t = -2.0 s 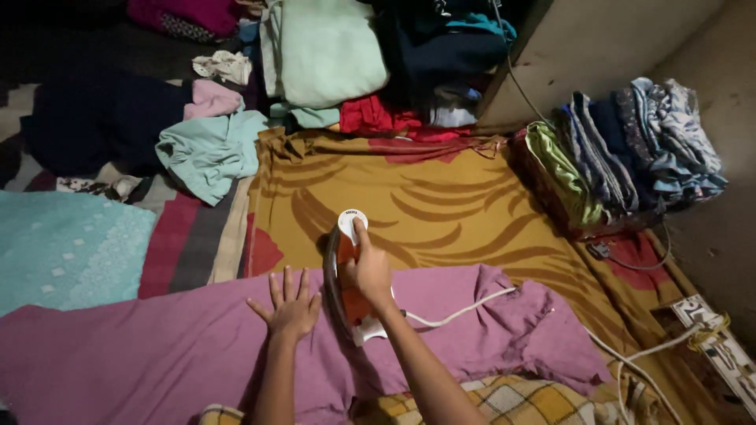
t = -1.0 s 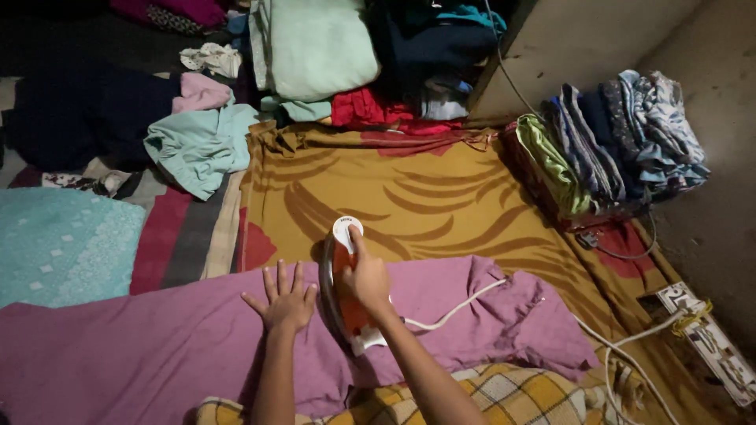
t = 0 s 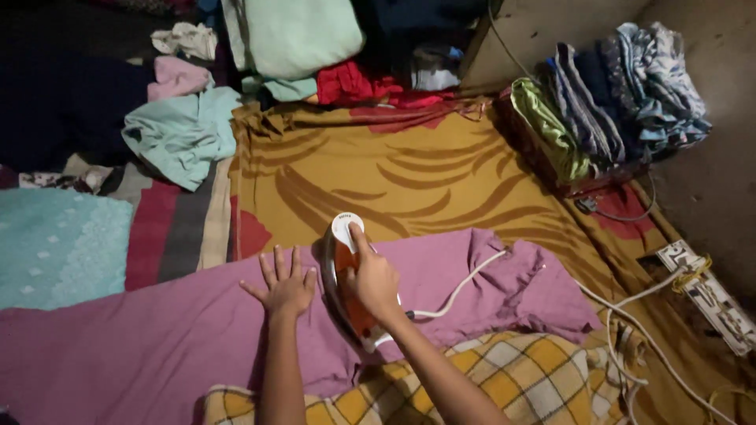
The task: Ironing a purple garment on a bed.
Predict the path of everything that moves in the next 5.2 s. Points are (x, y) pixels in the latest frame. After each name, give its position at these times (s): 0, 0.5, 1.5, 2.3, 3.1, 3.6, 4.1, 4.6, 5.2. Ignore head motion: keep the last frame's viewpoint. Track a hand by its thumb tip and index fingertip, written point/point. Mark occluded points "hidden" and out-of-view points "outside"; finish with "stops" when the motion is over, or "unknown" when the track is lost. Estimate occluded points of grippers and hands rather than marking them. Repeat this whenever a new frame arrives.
orange and white electric iron: (353, 283) (350, 266) (353, 282) (344, 260) (347, 270) (342, 252) (351, 277) (346, 264) (339, 259)
left hand: (312, 271)/(294, 248) (311, 270)/(293, 248) (310, 270)/(294, 248) (307, 274)/(294, 251) (308, 271)/(295, 249) (284, 282)/(265, 253) (255, 305)/(234, 270) (264, 313)/(236, 275) (264, 309)/(237, 268)
right hand: (354, 271)/(355, 223) (345, 248)/(347, 205) (350, 268)/(351, 221) (340, 246)/(345, 200) (344, 251)/(344, 207) (338, 231)/(342, 189) (347, 258)/(341, 215) (346, 244)/(341, 201) (341, 244)/(336, 202)

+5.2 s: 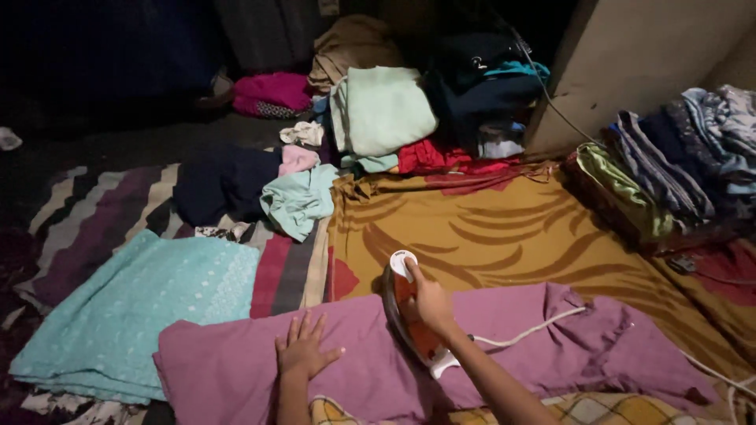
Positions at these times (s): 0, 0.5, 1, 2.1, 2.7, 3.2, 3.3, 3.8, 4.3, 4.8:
orange and white electric iron: (413, 315) (413, 329) (405, 306) (404, 329) (403, 325) (403, 338) (401, 336) (401, 337) (406, 349) (402, 333)
left hand: (344, 356)/(324, 316) (347, 353)/(324, 317) (330, 345)/(326, 328) (348, 375)/(322, 319) stops
right hand: (416, 300)/(412, 261) (415, 314)/(408, 274) (403, 293)/(404, 254) (402, 310)/(401, 270) (396, 301)/(407, 269) (398, 317)/(407, 281) (397, 317)/(405, 283) (396, 315)/(402, 281) (400, 329)/(406, 290) (396, 316)/(402, 282)

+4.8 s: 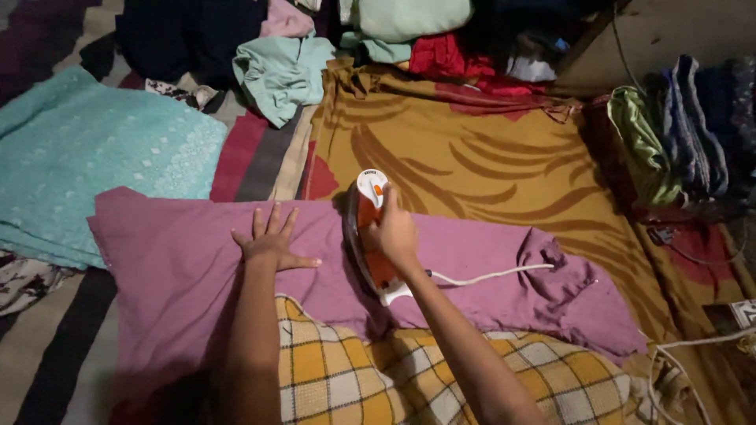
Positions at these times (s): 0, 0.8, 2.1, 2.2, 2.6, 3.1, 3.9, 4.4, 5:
orange and white electric iron: (378, 238) (377, 235) (368, 253) (367, 256) (367, 249) (358, 228) (355, 222) (364, 258) (346, 232)
right hand: (375, 221)/(388, 186) (375, 216)/(388, 180) (361, 245)/(370, 199) (361, 243)/(368, 200) (362, 240)/(368, 195) (349, 215)/(359, 171) (351, 210)/(356, 164) (359, 248)/(358, 199) (344, 225)/(348, 175)

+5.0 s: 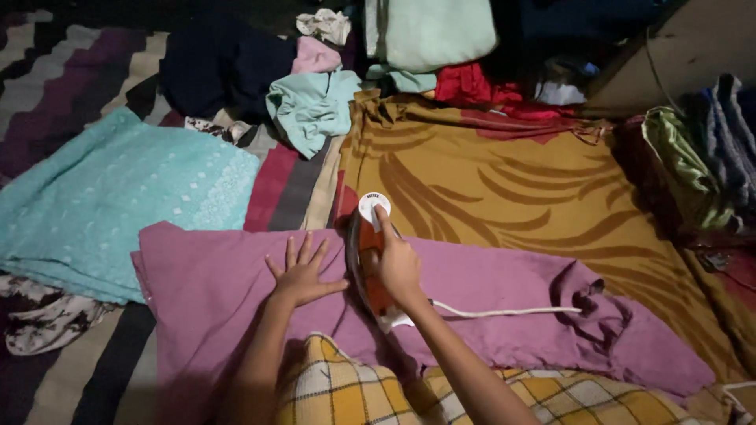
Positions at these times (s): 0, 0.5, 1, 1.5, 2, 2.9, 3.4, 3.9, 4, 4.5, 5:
orange and white electric iron: (379, 262) (379, 280) (372, 284) (359, 264) (352, 278) (361, 273) (354, 265) (350, 258) (349, 263) (338, 276) (331, 266)
left hand: (344, 288)/(324, 240) (317, 260)/(299, 229) (302, 250)/(282, 228) (304, 253)/(284, 229) (305, 253)/(284, 228) (306, 250)/(287, 226) (291, 252)/(268, 221) (271, 259)/(252, 226) (271, 257)/(252, 224) (273, 255)/(255, 222) (277, 261)/(257, 230)
right hand: (377, 255)/(381, 205) (379, 277)/(369, 227) (364, 275)/(363, 227) (352, 251)/(367, 205) (341, 267)/(352, 218) (357, 263)/(360, 214) (345, 252)/(350, 203) (342, 245)/(346, 197) (340, 250)/(343, 201) (329, 264)/(329, 214) (320, 252)/(322, 203)

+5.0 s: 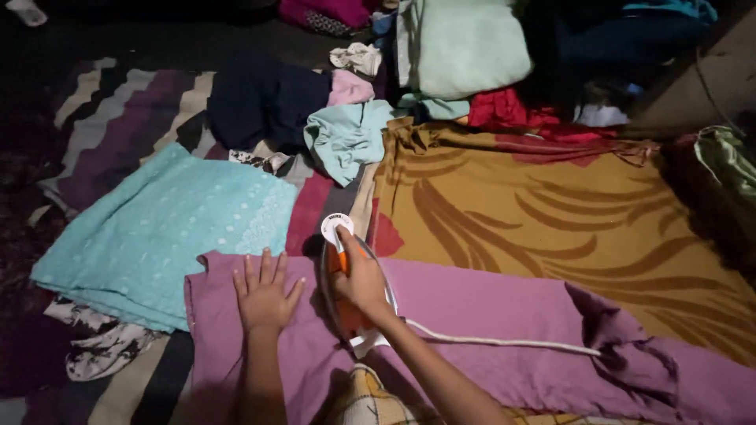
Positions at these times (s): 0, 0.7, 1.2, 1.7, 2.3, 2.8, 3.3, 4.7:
orange and white electric iron: (351, 287) (350, 295) (348, 297) (351, 290) (415, 307) (412, 290) (429, 265) (463, 294)
left hand: (301, 281)/(282, 251) (298, 277)/(279, 249) (302, 272)/(291, 250) (310, 290)/(300, 265) (314, 286)/(303, 262) (310, 283)/(300, 258) (325, 295)/(308, 265) (398, 280)/(379, 258)
right hand: (339, 272)/(341, 225) (344, 284)/(341, 234) (340, 283)/(337, 238) (349, 281)/(343, 232) (413, 296)/(412, 249) (412, 281)/(408, 235) (427, 253)/(421, 209) (463, 280)/(471, 238)

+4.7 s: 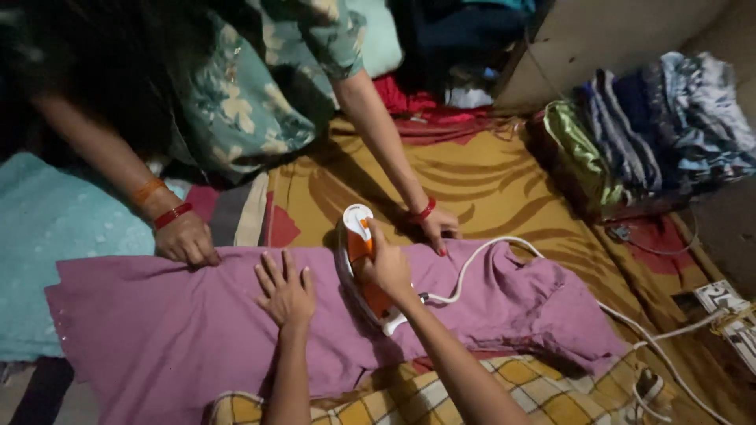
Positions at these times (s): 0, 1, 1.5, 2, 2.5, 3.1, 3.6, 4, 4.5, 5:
orange and white electric iron: (370, 270) (396, 256) (408, 265) (424, 312) (420, 300) (411, 240) (408, 227) (405, 228) (402, 230) (400, 234)
left hand: (306, 269)/(284, 250) (359, 269)/(343, 246) (357, 266)/(345, 249) (355, 265)/(340, 246) (359, 270)/(346, 247) (351, 276)/(339, 249) (347, 277)/(337, 249) (343, 276)/(333, 249) (343, 282)/(334, 255) (359, 251)/(349, 229)
right hand: (369, 258)/(371, 216) (400, 241)/(403, 201) (417, 249)/(410, 206) (432, 295)/(420, 249) (434, 295)/(429, 250) (414, 221)/(415, 188) (410, 211)/(415, 176) (405, 218)/(413, 181) stops

